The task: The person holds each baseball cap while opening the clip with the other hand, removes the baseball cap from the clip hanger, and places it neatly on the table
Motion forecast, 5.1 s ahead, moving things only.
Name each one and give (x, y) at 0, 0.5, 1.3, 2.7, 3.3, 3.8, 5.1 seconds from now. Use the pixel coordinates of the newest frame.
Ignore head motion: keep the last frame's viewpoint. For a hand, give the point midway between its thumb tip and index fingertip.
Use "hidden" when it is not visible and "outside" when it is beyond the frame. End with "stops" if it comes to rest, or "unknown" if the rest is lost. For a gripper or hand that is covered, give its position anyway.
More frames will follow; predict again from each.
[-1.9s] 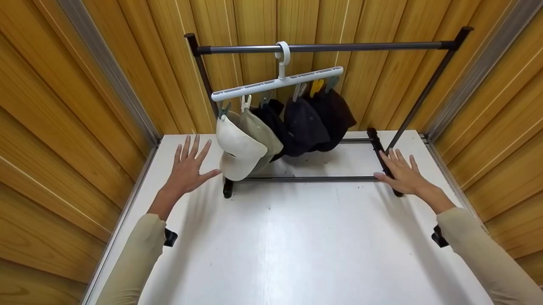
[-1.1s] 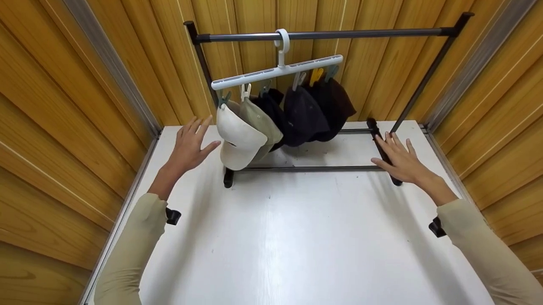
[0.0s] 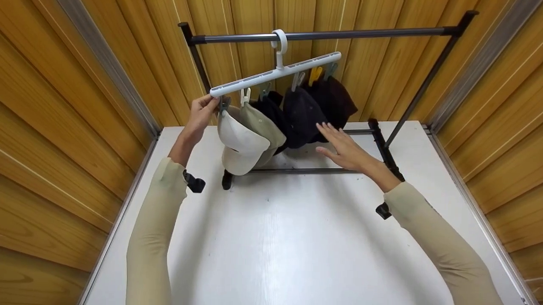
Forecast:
white Colorado baseball cap: (241, 143) (241, 143) (246, 156) (258, 181) (275, 187) (296, 182) (366, 187)
left hand: (226, 98) (231, 102) (232, 107) (227, 103) (226, 115) (224, 137) (209, 153)
right hand: (322, 139) (291, 133) (245, 132) (252, 161) (277, 163) (304, 157) (388, 167)

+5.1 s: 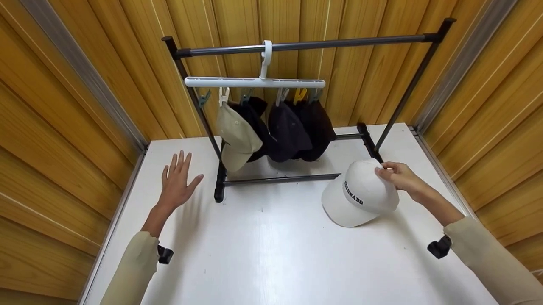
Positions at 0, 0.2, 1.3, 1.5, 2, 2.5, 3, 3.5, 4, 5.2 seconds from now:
white Colorado baseball cap: (361, 193) (363, 200) (379, 199) (380, 198) (389, 195) stops
right hand: (380, 172) (386, 177) (409, 178) (410, 178) (411, 174) (394, 162) (356, 160) (341, 161) (330, 167) (302, 157)

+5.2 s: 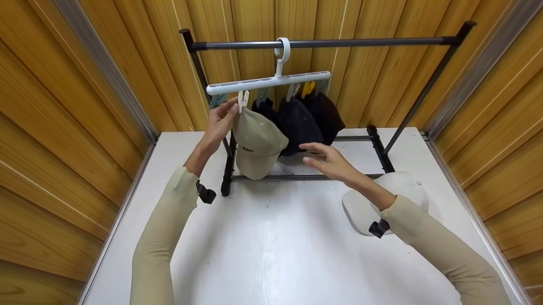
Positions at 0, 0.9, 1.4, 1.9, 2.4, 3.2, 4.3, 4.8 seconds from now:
khaki baseball cap: (257, 142) (266, 151) (268, 156) (270, 155) (273, 159) (275, 160) (292, 175) (316, 184)
left hand: (243, 105) (258, 103) (262, 104) (269, 103) (267, 105) (265, 105) (257, 104) (234, 112)
right hand: (307, 156) (278, 125) (268, 129) (268, 131) (268, 133) (266, 131) (287, 149) (312, 153)

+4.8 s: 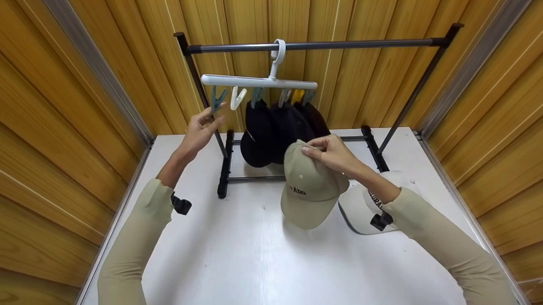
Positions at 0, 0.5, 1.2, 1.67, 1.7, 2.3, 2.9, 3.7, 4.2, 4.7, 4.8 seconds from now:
khaki baseball cap: (311, 184) (335, 183) (345, 191) (347, 196) (347, 196) (354, 198) (358, 200) stops
left hand: (230, 114) (215, 148) (208, 161) unknown
right hand: (307, 153) (336, 153) (359, 168) (370, 177) (371, 177) (384, 182) (391, 186) (397, 179) (376, 161) (331, 156) (323, 156)

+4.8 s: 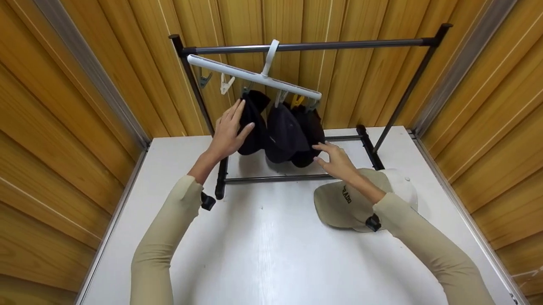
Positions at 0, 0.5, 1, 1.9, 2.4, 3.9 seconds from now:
black baseball cap with R logo: (254, 122) (254, 122) (254, 122) (264, 146) (269, 146) (282, 173)
white clip hanger: (260, 79) (260, 79) (261, 81) (268, 86) (270, 87) (264, 84)
left hand: (252, 115) (249, 95) (246, 90) (264, 99) (267, 96) (246, 105)
right hand: (318, 155) (298, 148) (284, 143) (275, 120) (273, 120) (281, 142)

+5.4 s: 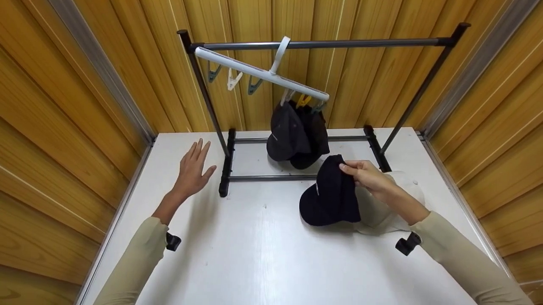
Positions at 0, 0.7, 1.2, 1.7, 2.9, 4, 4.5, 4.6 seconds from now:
right hand: (341, 169) (352, 178) (361, 184) (369, 187) (371, 159) (322, 147) (305, 127) (303, 124)

